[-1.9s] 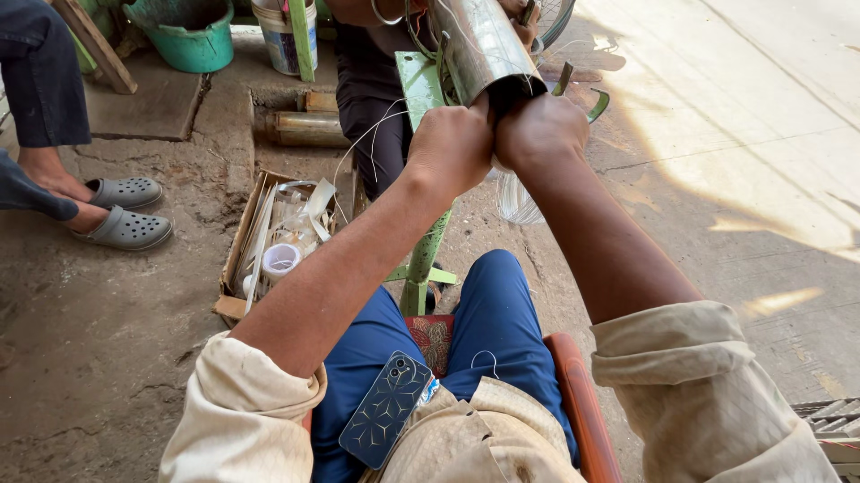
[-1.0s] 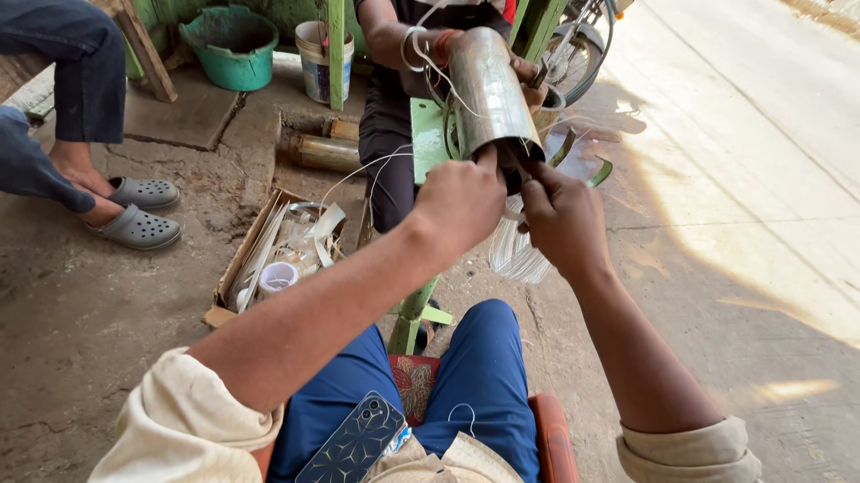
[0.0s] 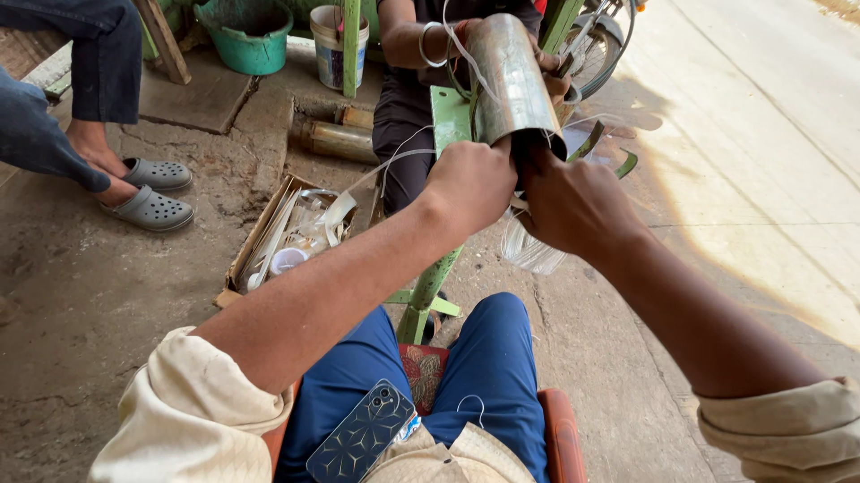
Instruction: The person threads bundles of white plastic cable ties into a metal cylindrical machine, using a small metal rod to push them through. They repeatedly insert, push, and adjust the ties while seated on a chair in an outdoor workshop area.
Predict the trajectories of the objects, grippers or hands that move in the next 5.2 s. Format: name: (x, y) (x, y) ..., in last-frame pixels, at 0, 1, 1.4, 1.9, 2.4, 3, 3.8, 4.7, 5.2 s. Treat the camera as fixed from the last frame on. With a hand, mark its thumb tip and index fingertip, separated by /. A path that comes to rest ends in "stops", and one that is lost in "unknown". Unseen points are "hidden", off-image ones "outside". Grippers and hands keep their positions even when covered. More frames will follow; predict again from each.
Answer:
metal cylinder: (513, 83) (510, 82) (501, 70) (506, 82) (499, 77) (510, 82) stops
loose white plastic strand: (390, 161) (387, 169) (389, 158) (427, 267) stops
left hand: (489, 184)/(486, 184) (495, 178)/(496, 161) (472, 165)/(469, 166) (470, 186)/(465, 163) (458, 164)/(455, 158) (472, 147)/(482, 86) (466, 189)/(462, 180) (484, 144)/(496, 91) (493, 148)/(493, 91)
right hand: (525, 208)/(544, 168) (559, 190)/(545, 161) (542, 164)/(516, 133) (524, 183)/(511, 154) (514, 168)/(509, 140) (530, 178)/(512, 141) (511, 162)/(524, 156) (528, 181)/(518, 168) (517, 163)/(513, 161)

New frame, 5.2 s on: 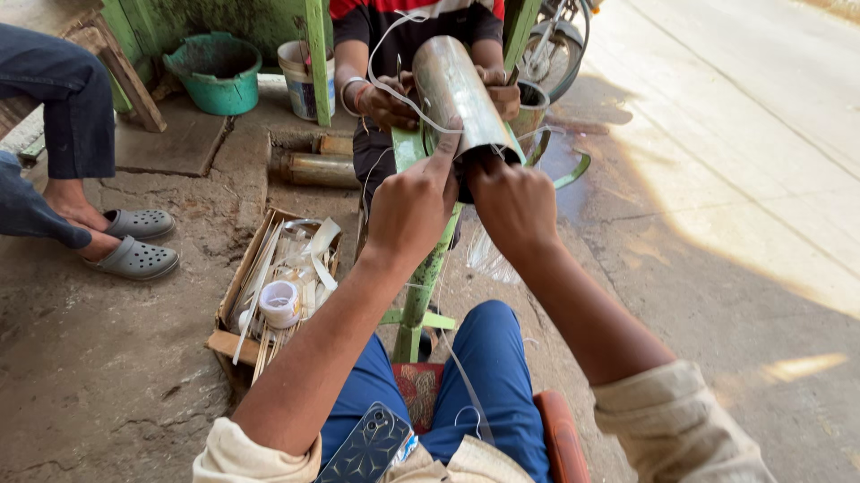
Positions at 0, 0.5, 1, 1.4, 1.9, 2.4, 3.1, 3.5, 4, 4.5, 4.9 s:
metal cylinder: (462, 102) (459, 107) (482, 125) (480, 115) (479, 124) (479, 117) (477, 120) (463, 121) (452, 146) (446, 134) (453, 110)
left hand: (456, 167)/(448, 114) (394, 150)/(402, 103) (382, 117)/(385, 91) (493, 205)/(503, 174) (461, 206)/(477, 172) (477, 209)/(467, 185) (469, 212)/(475, 190) (445, 209)/(444, 191) (434, 225)/(430, 184) (419, 198)/(414, 188) (427, 208)/(424, 179)
right hand: (484, 178)/(479, 177) (538, 332)/(535, 316) (563, 249)/(577, 225) (500, 224)/(511, 217) (477, 226)/(494, 220) (487, 225)/(493, 196) (514, 208)/(499, 173) (495, 207)/(477, 182) (472, 210)/(463, 189) (482, 209)/(467, 171) (452, 196)/(468, 193)

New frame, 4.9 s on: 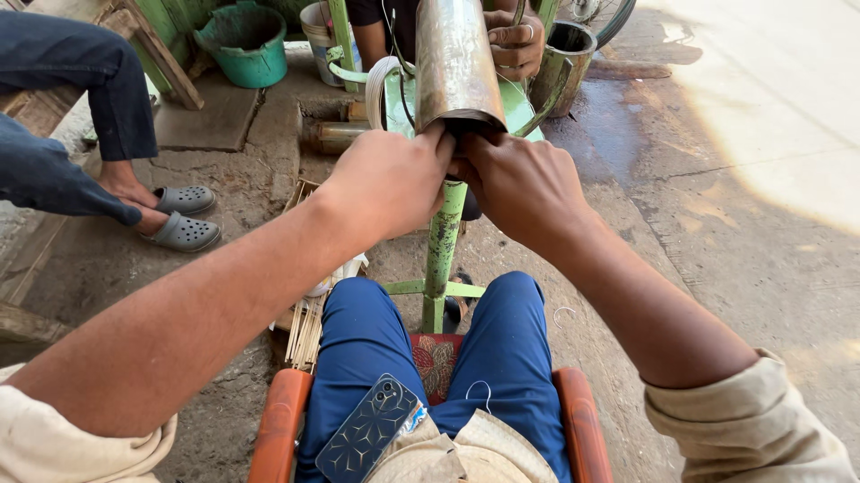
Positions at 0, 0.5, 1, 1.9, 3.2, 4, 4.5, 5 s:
metal cylinder: (457, 62) (460, 59) (458, 59) (463, 64) (467, 67) (474, 62) stops
loose white plastic strand: hidden hidden hidden hidden (419, 181) (388, 330) stops
left hand: (432, 176)/(429, 144) (436, 177)/(433, 156) (456, 151)/(459, 112) (376, 52)/(323, 11) (511, 226)/(494, 185) (449, 151)/(442, 88) (471, 199)/(462, 196) (454, 180)/(455, 186)
right hand: (457, 161)/(476, 156) (484, 149)/(486, 135) (486, 163)/(477, 141) (458, 180)/(468, 134) (539, 184)/(528, 145) (476, 191)/(474, 128) (488, 190)/(506, 111) (518, 142)/(518, 152)

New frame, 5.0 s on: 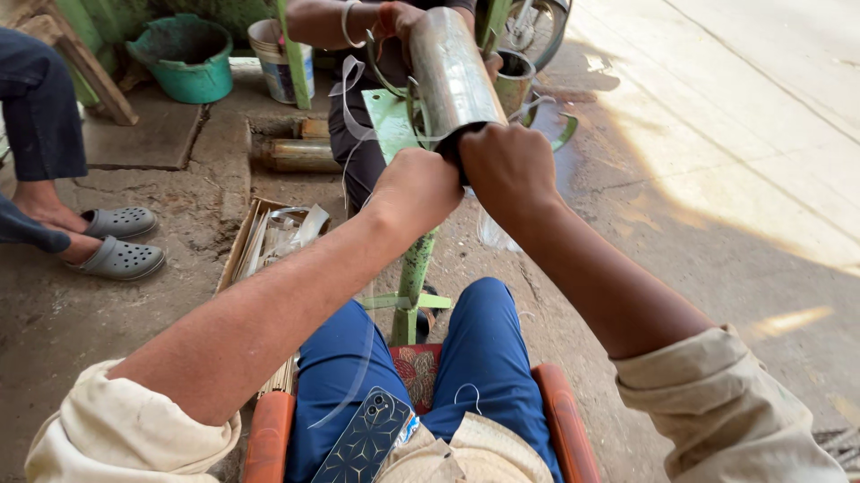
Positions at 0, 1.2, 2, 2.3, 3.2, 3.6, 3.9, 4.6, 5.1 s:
metal cylinder: (454, 78) (461, 78) (482, 103) stops
small metal rod: hidden hidden hidden hidden hidden hidden (441, 348) (432, 365) (448, 354)
loose white plastic strand: (365, 342) (365, 342) (442, 365) (392, 276) (398, 275) (394, 276) (403, 285) (406, 281) (396, 280)
left hand: (425, 191)/(426, 197) (457, 213)/(437, 204) (437, 292)/(425, 289) (408, 346)/(398, 346) (412, 367)/(401, 367) (407, 369)/(395, 369) (428, 349)/(423, 330) (406, 336)/(411, 335) (409, 365)/(407, 339)
right hand: (486, 154)/(486, 163) (499, 176)/(479, 140) (446, 348)/(443, 341) (411, 408)/(416, 404) (410, 409)/(416, 406) (420, 387)/(425, 384) (452, 361)/(449, 363) (443, 360)/(446, 359) (419, 404)/(427, 403)

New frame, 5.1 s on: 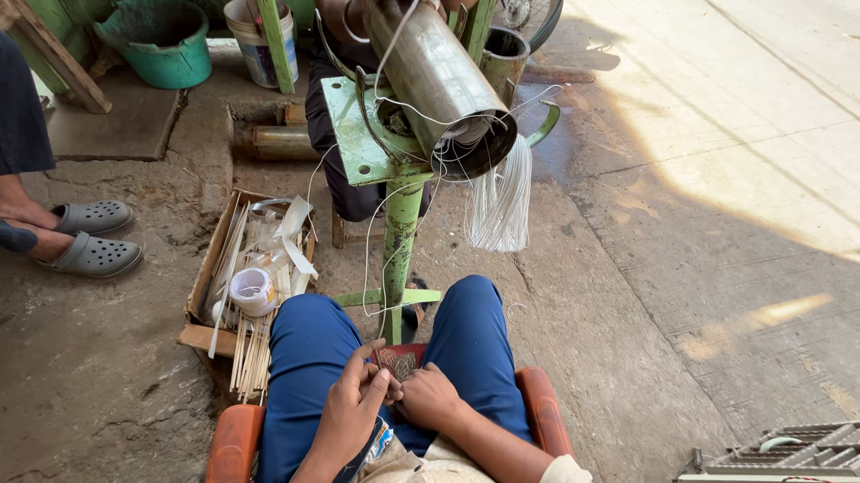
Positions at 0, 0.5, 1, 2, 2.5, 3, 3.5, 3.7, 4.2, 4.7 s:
metal cylinder: (441, 83) (441, 83) (441, 83) (485, 63) (510, 20) (461, 83) (440, 87) (430, 88) (430, 78) (424, 74)
small metal rod: (426, 360) (444, 348) (466, 334) hidden hidden hidden (442, 337) (500, 246) (514, 174) (484, 141)
loose white plastic strand: (382, 275) (382, 282) (373, 247) (364, 327) stops
left hand: (385, 372)/(383, 344) (379, 381)/(391, 369) (427, 338)/(425, 313) (431, 162)/(436, 95) (454, 96)/(453, 20) (402, 167)/(391, 108) (416, 169)/(419, 99) (427, 173)/(430, 93) (496, 213)/(478, 214) (492, 196)/(480, 161)
right hand: (401, 405)/(410, 405) (392, 397)/(391, 388) (475, 349)/(483, 342) (419, 377)/(425, 369) unknown

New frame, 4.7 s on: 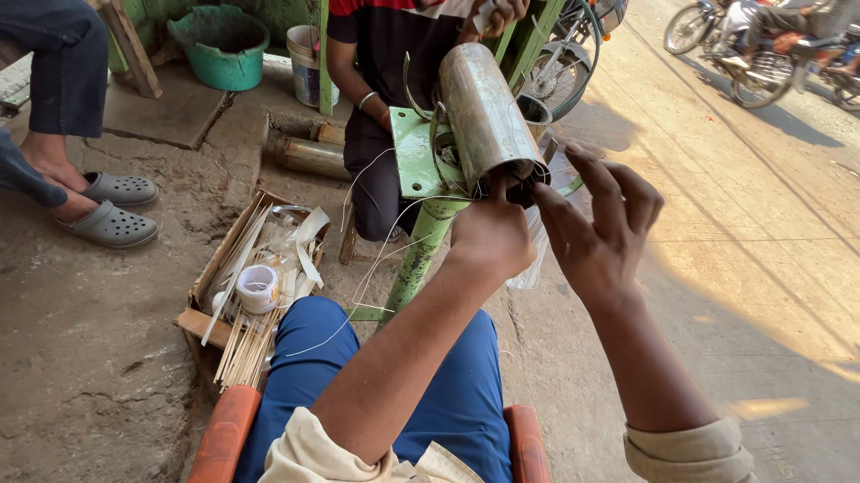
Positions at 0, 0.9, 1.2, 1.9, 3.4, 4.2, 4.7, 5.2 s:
left hand: (518, 235)/(511, 204) (497, 255)/(496, 248) (491, 257)/(479, 257) (483, 197)/(478, 133) (491, 196)/(480, 130) (483, 194)/(483, 131) (476, 195)/(476, 128) (472, 193)/(477, 130)
right hand: (539, 196)/(539, 190) (513, 175)/(509, 158) (510, 171)/(513, 164) (518, 204)/(513, 198) (514, 196)/(519, 201) (506, 191)/(508, 198) (481, 224)/(491, 170) (474, 216)/(484, 163)

